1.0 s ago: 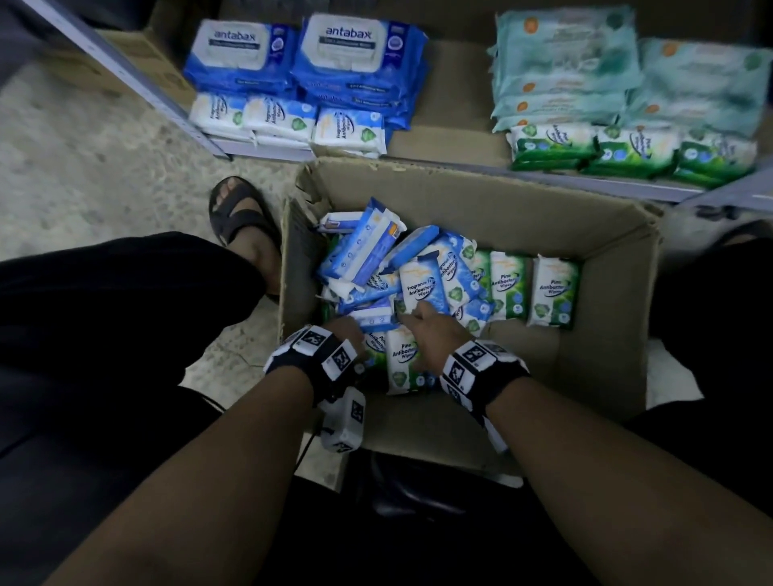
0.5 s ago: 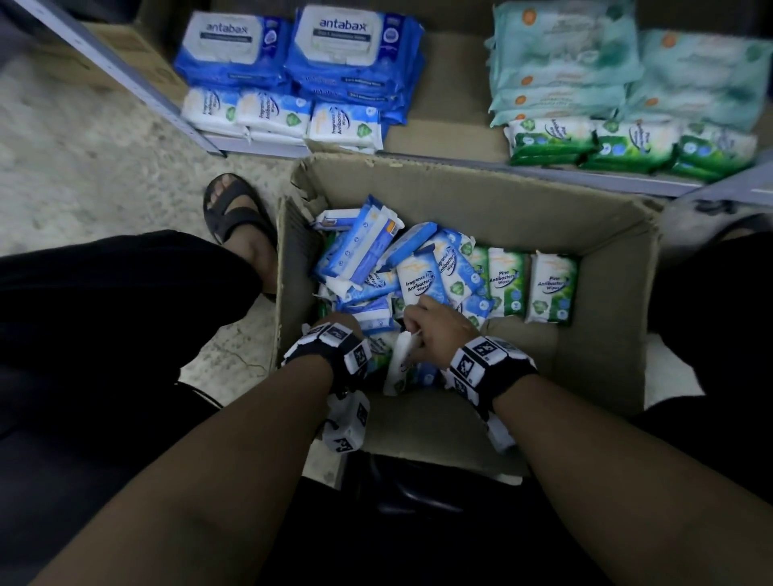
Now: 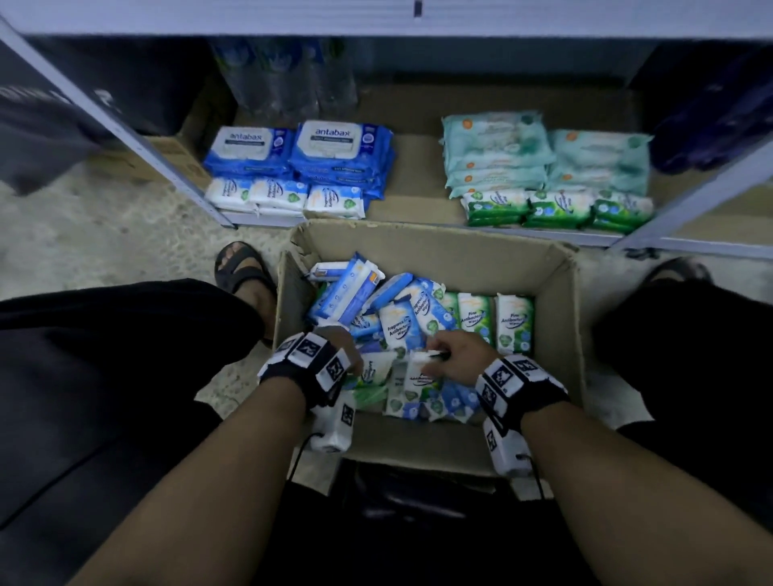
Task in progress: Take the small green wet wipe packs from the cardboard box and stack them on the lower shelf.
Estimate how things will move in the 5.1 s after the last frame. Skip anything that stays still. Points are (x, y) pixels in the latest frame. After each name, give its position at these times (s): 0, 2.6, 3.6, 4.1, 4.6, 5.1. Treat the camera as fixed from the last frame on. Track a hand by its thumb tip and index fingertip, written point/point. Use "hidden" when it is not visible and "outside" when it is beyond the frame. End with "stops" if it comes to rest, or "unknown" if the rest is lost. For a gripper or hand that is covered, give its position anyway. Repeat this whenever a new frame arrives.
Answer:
open cardboard box: (429, 344) (426, 324) (419, 326) (420, 328) (421, 323) (416, 330)
small green wet wipe pack: (372, 379) (516, 390) stops
small green wet wipe pack: (449, 309) (449, 309) (449, 309) (449, 309) (451, 303) (481, 310)
left hand: (355, 370)/(347, 367) (525, 381)/(503, 375) (486, 333)/(481, 313) (457, 325)/(441, 313) (454, 319)/(440, 322) (482, 318)/(477, 320)
right hand: (423, 369)/(427, 353) (584, 352)/(568, 340) (577, 348)/(563, 337) (569, 349)/(562, 333) (571, 351)/(568, 343) (563, 348)/(558, 344)

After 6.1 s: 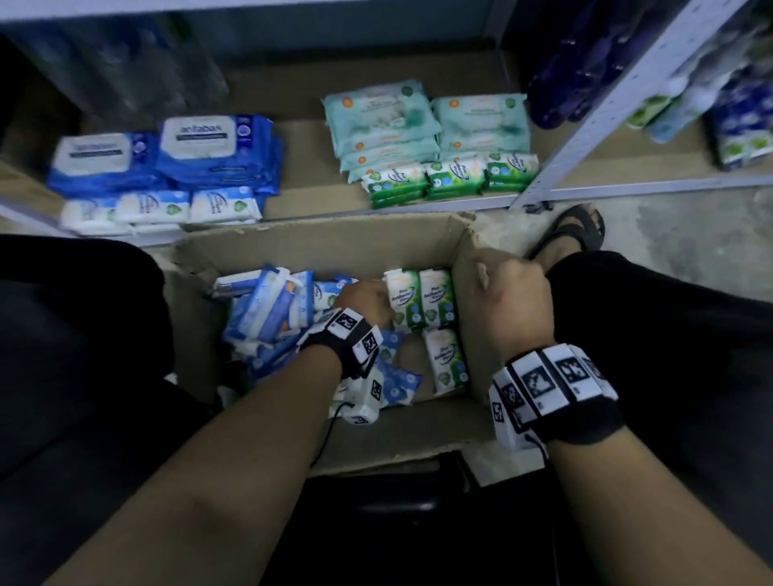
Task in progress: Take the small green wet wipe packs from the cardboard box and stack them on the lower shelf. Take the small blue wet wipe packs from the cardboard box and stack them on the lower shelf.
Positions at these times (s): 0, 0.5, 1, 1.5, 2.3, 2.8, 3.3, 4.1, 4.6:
open cardboard box: (332, 344) (351, 341) (362, 332) (357, 326) (354, 331) (350, 331) (349, 330) (346, 339) (346, 339)
bunch of small blue wet wipe packs: hidden (378, 385) (370, 374) (378, 378) (372, 383) (378, 348) (231, 326) (242, 335) (248, 339)
small green wet wipe pack: hidden (295, 401) (295, 401) (295, 401) (295, 401) (295, 401) (295, 401) (295, 401) (310, 392)
left hand: (387, 306)/(384, 297) (279, 329)/(273, 319) (182, 343)/(165, 291) (179, 332)/(169, 289) (186, 337)/(171, 289) (187, 336)/(173, 291) (183, 337)/(165, 292) (249, 321)/(262, 312) (290, 383)/(279, 379)
right hand: (477, 271)/(473, 269) (365, 346)/(374, 329) (349, 374)/(383, 343) (370, 378)/(394, 333) (359, 387)/(376, 343) (365, 344)/(376, 313) (226, 326)/(236, 291) (322, 354)/(321, 346) (350, 365)/(364, 362)

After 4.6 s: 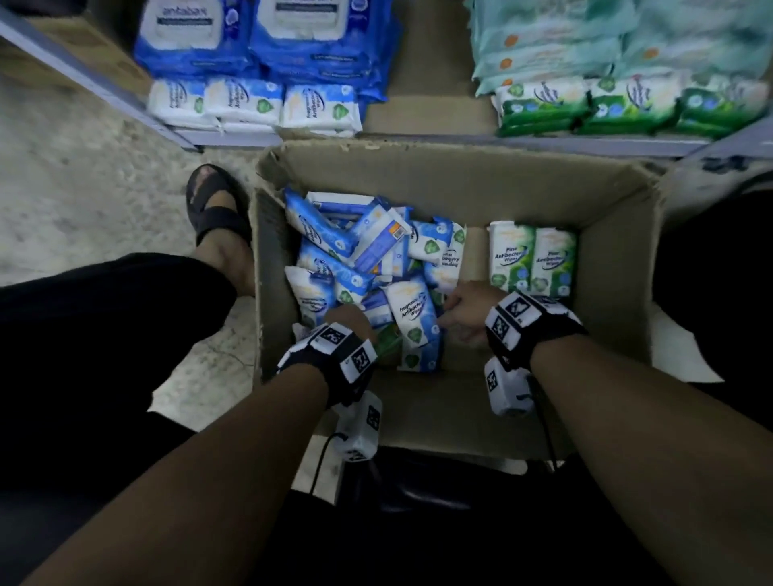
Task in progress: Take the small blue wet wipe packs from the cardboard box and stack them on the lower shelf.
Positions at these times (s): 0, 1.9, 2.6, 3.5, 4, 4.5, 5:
open cardboard box: (457, 296) (457, 296) (457, 296) (435, 309) (443, 291) (433, 289) (443, 297)
small green wet wipe pack: (386, 342) (427, 289) (493, 296) hidden hidden hidden hidden
small green wet wipe pack: hidden (494, 301) (563, 324) (518, 335) (499, 334) (504, 333) (507, 334)
left hand: (368, 330)/(360, 327) (409, 284)/(420, 310) (527, 318)/(507, 302) (514, 321)/(483, 331) (497, 333)/(479, 328) (507, 312)/(488, 319) (497, 331)/(482, 324)
right hand: (436, 324)/(450, 322) (493, 310)/(477, 306) (550, 339)/(561, 320) (616, 298)/(628, 275) (660, 256)/(667, 263) (645, 265)/(650, 256) (651, 260)/(650, 253)

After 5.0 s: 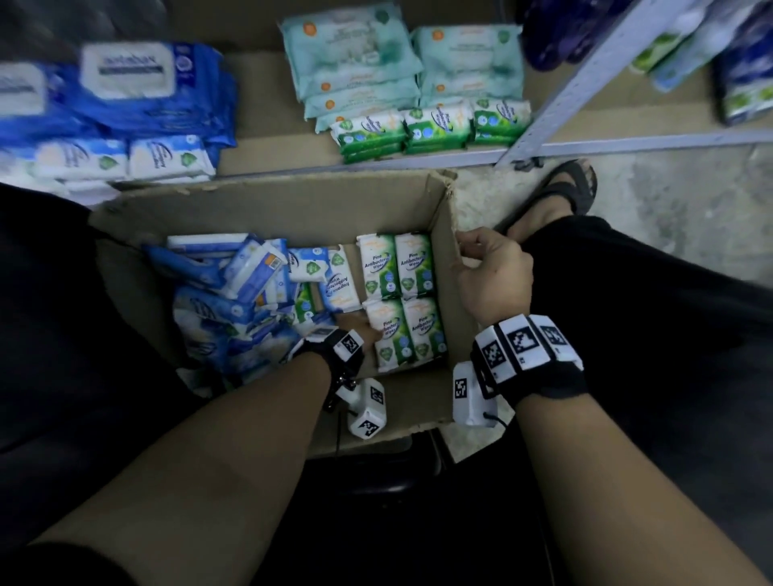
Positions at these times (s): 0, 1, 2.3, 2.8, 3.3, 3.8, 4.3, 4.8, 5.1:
open cardboard box: (296, 308) (302, 311) (302, 311) (287, 329) (299, 312) (287, 305) (295, 303) (315, 303) (321, 315)
small blue wet wipe pack: (308, 265) (308, 265) (316, 246) (271, 319) (197, 341) stops
small green wet wipe pack: hidden hidden hidden (201, 392) (201, 392) (196, 379) (187, 389) (228, 394) (281, 371)
left hand: (380, 333)/(370, 330) (247, 302)/(239, 281) (233, 297)/(228, 272) (110, 311)/(112, 283) (129, 355)/(119, 308) (130, 359)/(112, 311) (133, 360)/(121, 311) (138, 357)/(127, 318) (117, 325)/(118, 304)
right hand: (455, 246)/(454, 241) (315, 285)/(340, 278) (307, 246)/(345, 247) (267, 324)/(275, 287) (234, 365)/(239, 351) (199, 390)/(220, 385) (189, 401)/(182, 379) (251, 378)/(242, 373) (294, 350)/(283, 352)

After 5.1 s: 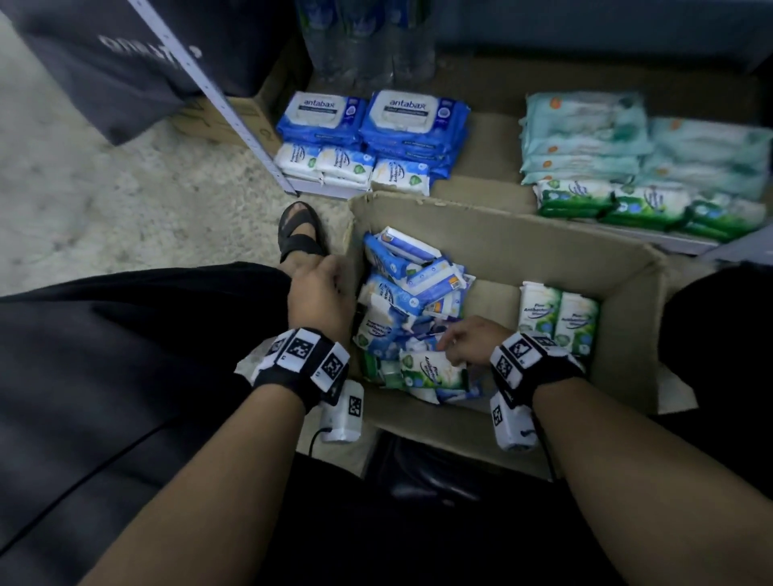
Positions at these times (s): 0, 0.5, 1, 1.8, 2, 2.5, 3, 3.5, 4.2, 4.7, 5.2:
open cardboard box: (501, 332) (471, 333) stops
small green wet wipe pack: (431, 370) (479, 369) (481, 381) (497, 378) (505, 364) (567, 351) (576, 350) (567, 352) (559, 349) (564, 336) hidden
small green wet wipe pack: hidden hidden hidden (502, 303) (510, 294) (515, 316) (513, 318) (517, 330) (529, 360) (530, 345) (502, 328)
left hand: (347, 282)/(351, 268) (448, 312)/(455, 299) (466, 321)/(470, 322) (508, 294)/(501, 280) (520, 261)/(505, 268) (518, 352)/(519, 297) (511, 318)/(509, 303) (529, 316)/(529, 301) (545, 336)/(536, 325) (540, 350)/(535, 325) (513, 323)/(492, 309)
right hand: (450, 356)/(439, 354) (493, 332)/(492, 338) (505, 354)/(500, 351) (510, 360)/(510, 355) (525, 344)/(528, 340) (581, 372)/(584, 354) (610, 335)/(602, 336) (599, 328)/(586, 334) (570, 330)/(548, 334) (558, 325)/(552, 329) (641, 308)/(649, 289)

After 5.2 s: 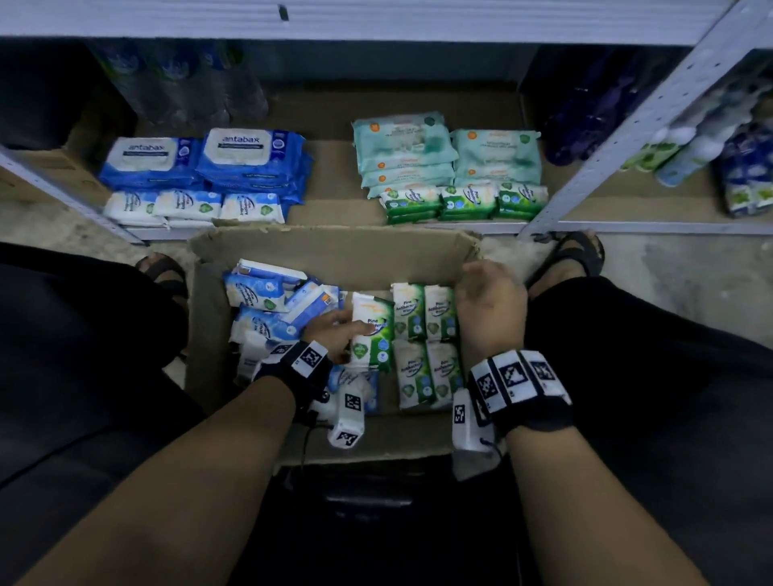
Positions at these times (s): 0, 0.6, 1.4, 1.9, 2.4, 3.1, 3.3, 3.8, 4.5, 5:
small green wet wipe pack: (371, 331) (374, 314) (378, 311) (372, 305) stops
small blue wet wipe pack: hidden hidden hidden (354, 369) (354, 368) (381, 326) (427, 285) (439, 286) (437, 294) (437, 294)
small blue wet wipe pack: hidden hidden hidden (322, 383) (317, 378) (336, 346) (381, 297) (402, 303) stops
left hand: (376, 324)/(360, 316) (385, 314)/(365, 315) (390, 296)/(365, 297) (318, 325)/(305, 318) (305, 370)/(328, 349) (339, 328)/(338, 326) (377, 281)/(367, 285) (390, 304)/(384, 296) (302, 312)/(305, 303) (278, 328)/(281, 303)
right hand: (462, 286)/(466, 269) (476, 280)/(484, 259) (466, 287)/(473, 264) (363, 346)/(361, 338) (359, 378)/(374, 372) (379, 322)/(393, 327) (432, 301)/(444, 291) (416, 329)/(428, 303) (334, 376)/(342, 353) (327, 383)/(346, 353)

